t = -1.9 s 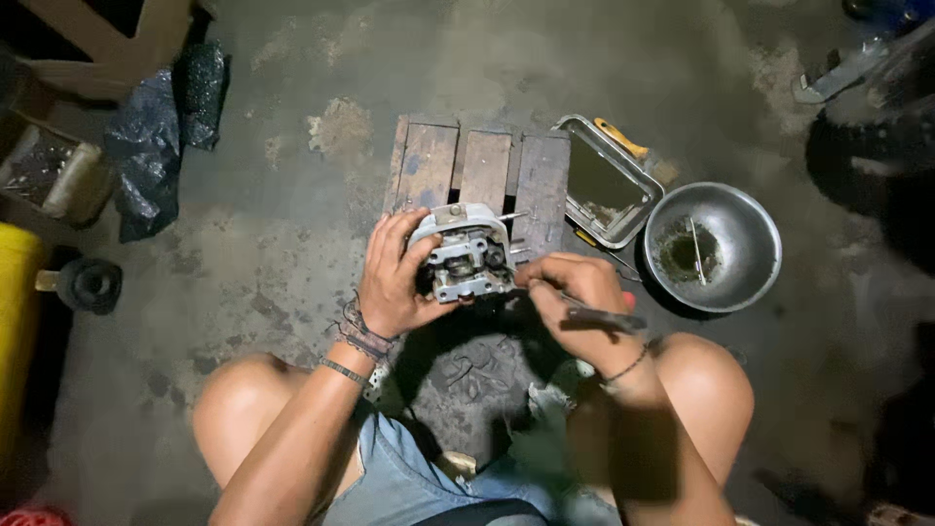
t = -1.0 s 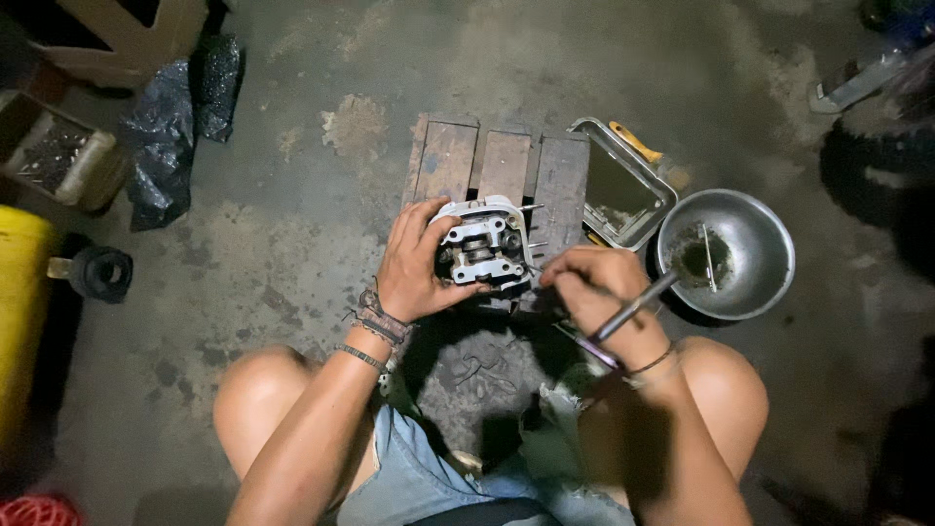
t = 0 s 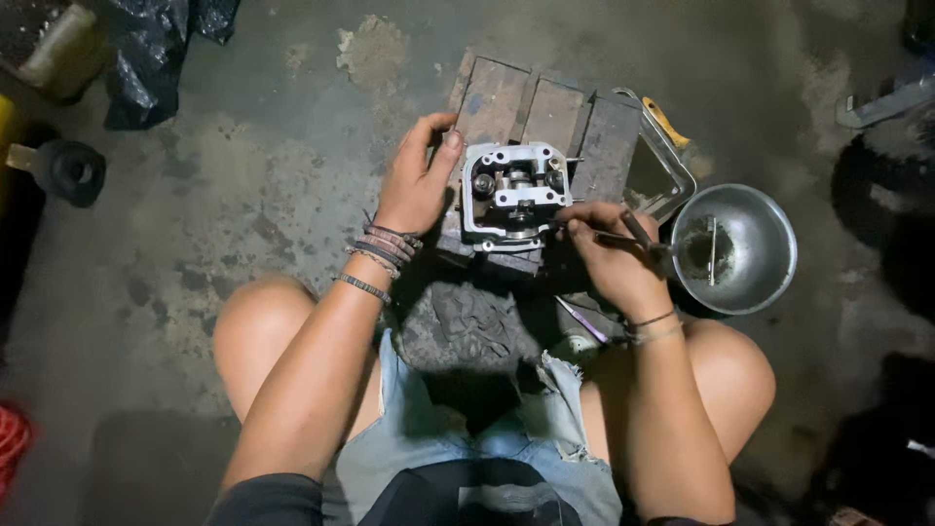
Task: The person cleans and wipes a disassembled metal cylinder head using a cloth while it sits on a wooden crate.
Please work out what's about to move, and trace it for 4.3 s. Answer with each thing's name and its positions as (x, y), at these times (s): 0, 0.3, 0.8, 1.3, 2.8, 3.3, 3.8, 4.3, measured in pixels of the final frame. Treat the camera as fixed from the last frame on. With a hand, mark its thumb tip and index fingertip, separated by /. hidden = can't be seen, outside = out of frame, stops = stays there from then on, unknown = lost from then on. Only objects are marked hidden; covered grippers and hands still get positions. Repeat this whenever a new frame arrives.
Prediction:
metal cylinder head: (514, 196) (516, 195) (515, 195) (516, 198) (537, 194) (547, 196) (581, 157) (569, 196)
T-handle wrench: (611, 237) (613, 226) (605, 225) (698, 220) (601, 185) (601, 192) (673, 156) (643, 195)
left hand: (455, 137)/(454, 119) (479, 158)/(479, 141) (436, 132)/(440, 124) (477, 166)/(466, 182) (493, 169)/(492, 155) (536, 164)/(515, 150) (550, 110)/(543, 111) (530, 165)/(528, 155)
right hand: (574, 224)/(556, 217) (564, 219)/(553, 211) (555, 219)/(552, 211) (673, 199)/(646, 182) (599, 198)/(591, 219) (590, 198)/(586, 226) (657, 163)/(663, 208) (636, 207)/(631, 233)

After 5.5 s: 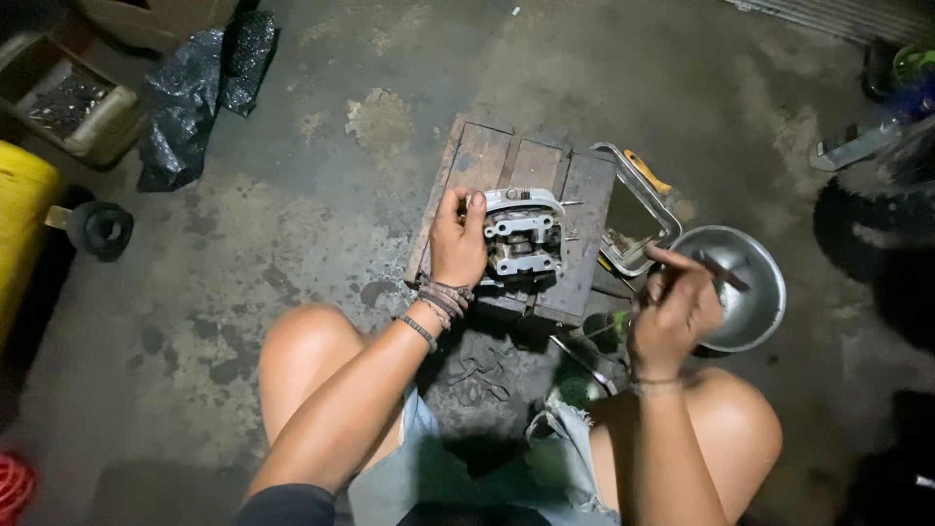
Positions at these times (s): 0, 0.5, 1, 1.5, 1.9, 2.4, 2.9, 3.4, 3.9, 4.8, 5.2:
T-handle wrench: (695, 272) (628, 320) (576, 327) (566, 334) (666, 317) (722, 304) (660, 299) (623, 316) (660, 288) (708, 300) (660, 281)
right hand: (702, 268)/(653, 253) (602, 296)/(587, 280) (554, 302)/(549, 301) (545, 314)/(540, 317) (648, 290)/(620, 302) (712, 276)/(669, 279) (654, 270)/(621, 277) (606, 281)/(587, 287) (660, 266)/(625, 275) (711, 266)/(661, 282) (658, 256)/(624, 266)

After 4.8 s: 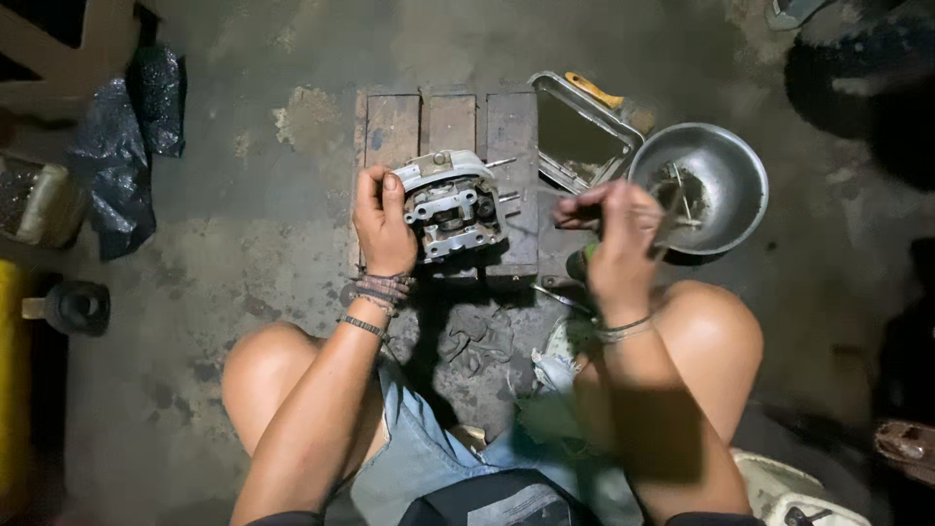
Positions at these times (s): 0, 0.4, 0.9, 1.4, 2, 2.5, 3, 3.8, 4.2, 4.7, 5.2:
metal cylinder head: (451, 206) (455, 206) (453, 205) (445, 200) (451, 199) (454, 198) (426, 219) (441, 206) (435, 206) (435, 204) (428, 207)
T-handle wrench: (631, 216) (579, 210) (586, 217) (579, 243) (604, 181) (633, 186) (611, 168) (577, 180) (559, 174) (516, 179) (545, 167)
left hand: (388, 178)/(397, 178) (394, 183)/(402, 180) (393, 177)/(401, 178) (380, 175)/(390, 181) (388, 171)/(397, 175) (396, 168)/(399, 169) (487, 225)/(489, 210) (383, 159)/(391, 167) (377, 162)/(387, 183) (365, 160)/(378, 172) (365, 203)/(361, 183)
right hand: (623, 180)/(583, 210) (567, 184)/(540, 205) (583, 191)/(550, 211) (562, 215)/(533, 223) (607, 158)/(572, 173) (657, 164)/(621, 162) (649, 159)/(608, 158) (580, 168)/(559, 167) (564, 158)/(542, 164) (507, 166)/(498, 174) (556, 152)/(535, 163)

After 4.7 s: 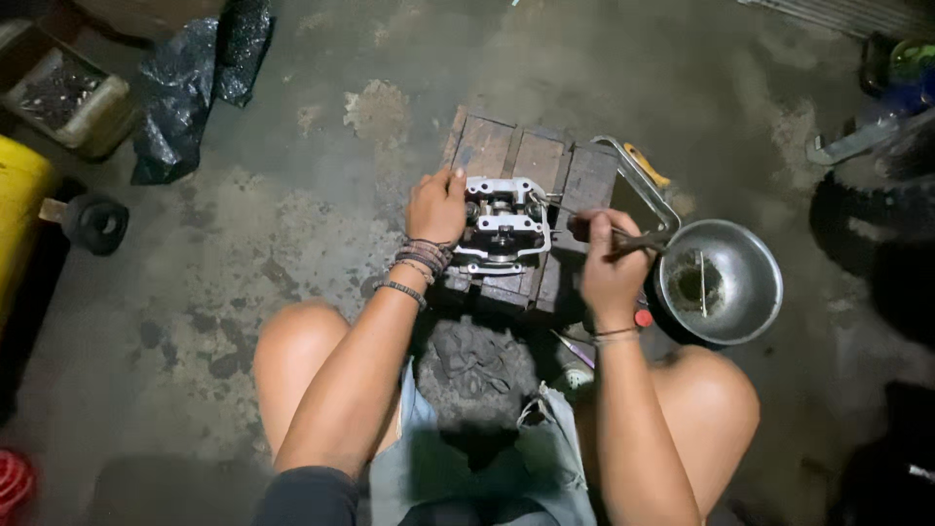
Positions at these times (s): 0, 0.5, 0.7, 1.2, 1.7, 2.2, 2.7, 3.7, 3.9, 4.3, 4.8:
T-handle wrench: (602, 226) (619, 223) (617, 225) (643, 223) (520, 340) (482, 348) (554, 332) (522, 520) (519, 502) (649, 312) (553, 184)
grey cloth rag: (476, 365) (476, 365) (476, 365) (476, 365) (476, 365) (476, 365) (483, 355) (476, 288) (467, 291) (465, 276) (447, 287)
left hand: (458, 168)/(457, 181) (448, 207)/(445, 187) (449, 220)/(448, 196) (449, 228)/(449, 218) (448, 233)/(446, 229) (423, 222)/(421, 218) (474, 363)/(456, 357) (435, 311)/(418, 284) (411, 288)/(388, 262) (462, 236)/(454, 222) (461, 182)/(458, 173)
right hand: (599, 213)/(585, 217) (633, 212)/(610, 216) (640, 216)/(619, 215) (655, 208)/(632, 207) (502, 315)/(490, 300) (474, 313)/(468, 299) (549, 299)/(532, 285) (490, 443)/(473, 415) (539, 460)/(494, 425) (633, 269)/(609, 294) (549, 190)/(546, 206)

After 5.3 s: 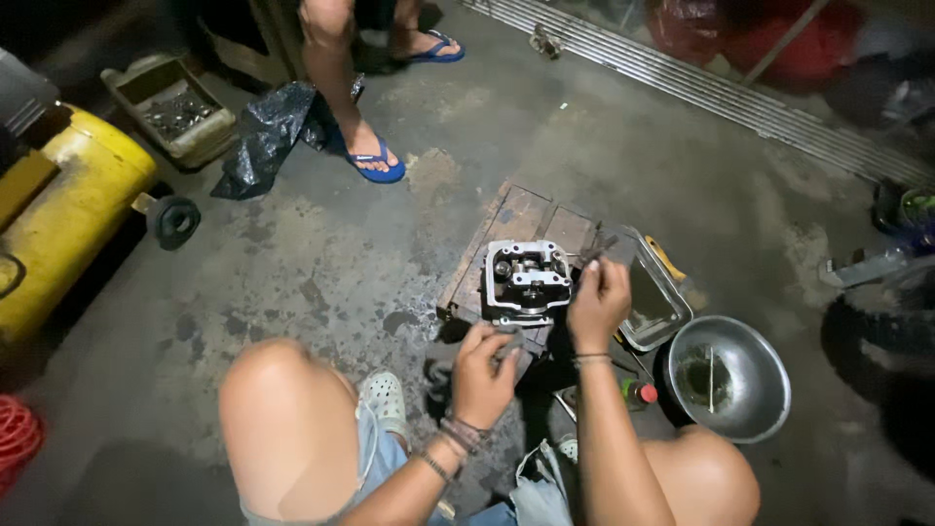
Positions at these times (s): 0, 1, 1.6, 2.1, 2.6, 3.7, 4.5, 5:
T-handle wrench: (596, 254) (659, 268) (593, 295) (607, 291) stops
grey cloth rag: (470, 365) (474, 444) (475, 375) (532, 367) (577, 349) (563, 349) (572, 377) (548, 345)
left hand: (516, 349)/(514, 339) (471, 370)/(459, 351) (442, 345)/(428, 330) (493, 336)/(502, 315) (549, 255)/(511, 227) (526, 266)/(515, 250) (541, 353)/(547, 330) (465, 260)/(455, 255)
right hand: (590, 269)/(586, 273) (675, 266)/(656, 264) (595, 275)/(602, 283) (578, 304)/(578, 294) (641, 268)/(637, 283) (574, 320)/(562, 315) (566, 333)/(567, 308) (610, 288)/(595, 286)

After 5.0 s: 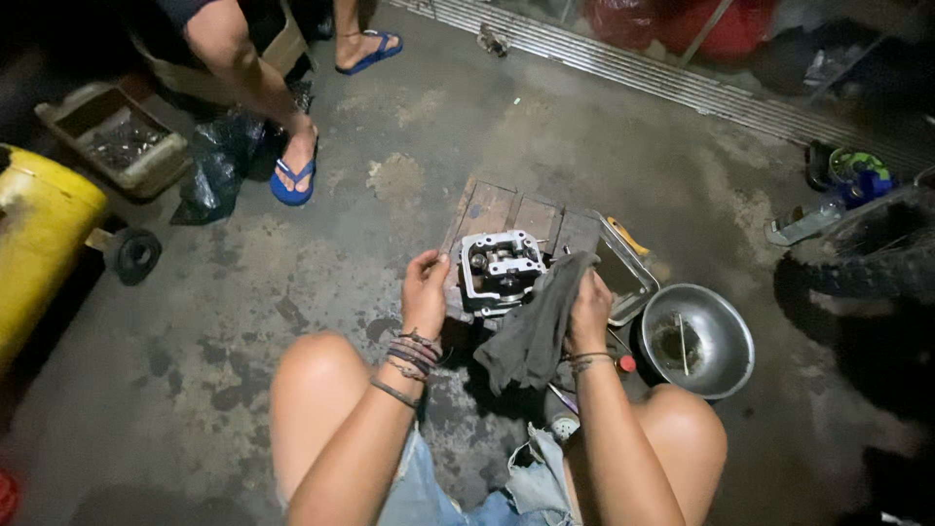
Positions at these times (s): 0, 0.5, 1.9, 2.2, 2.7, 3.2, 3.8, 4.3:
metal cylinder head: (501, 272) (504, 273) (503, 266) (503, 262) (500, 256) stops
left hand: (445, 258)/(434, 254) (470, 245)/(473, 260) (486, 224)/(478, 224) (490, 220)/(488, 227) (479, 214)/(483, 227) (473, 215)/(478, 231) stops
right hand: (585, 267)/(571, 267) (561, 261)/(548, 278) (575, 276)/(572, 267) (533, 259)/(542, 258) (524, 246)/(529, 232) (548, 261)/(554, 246) (537, 239)/(545, 232) (546, 274)/(542, 261)

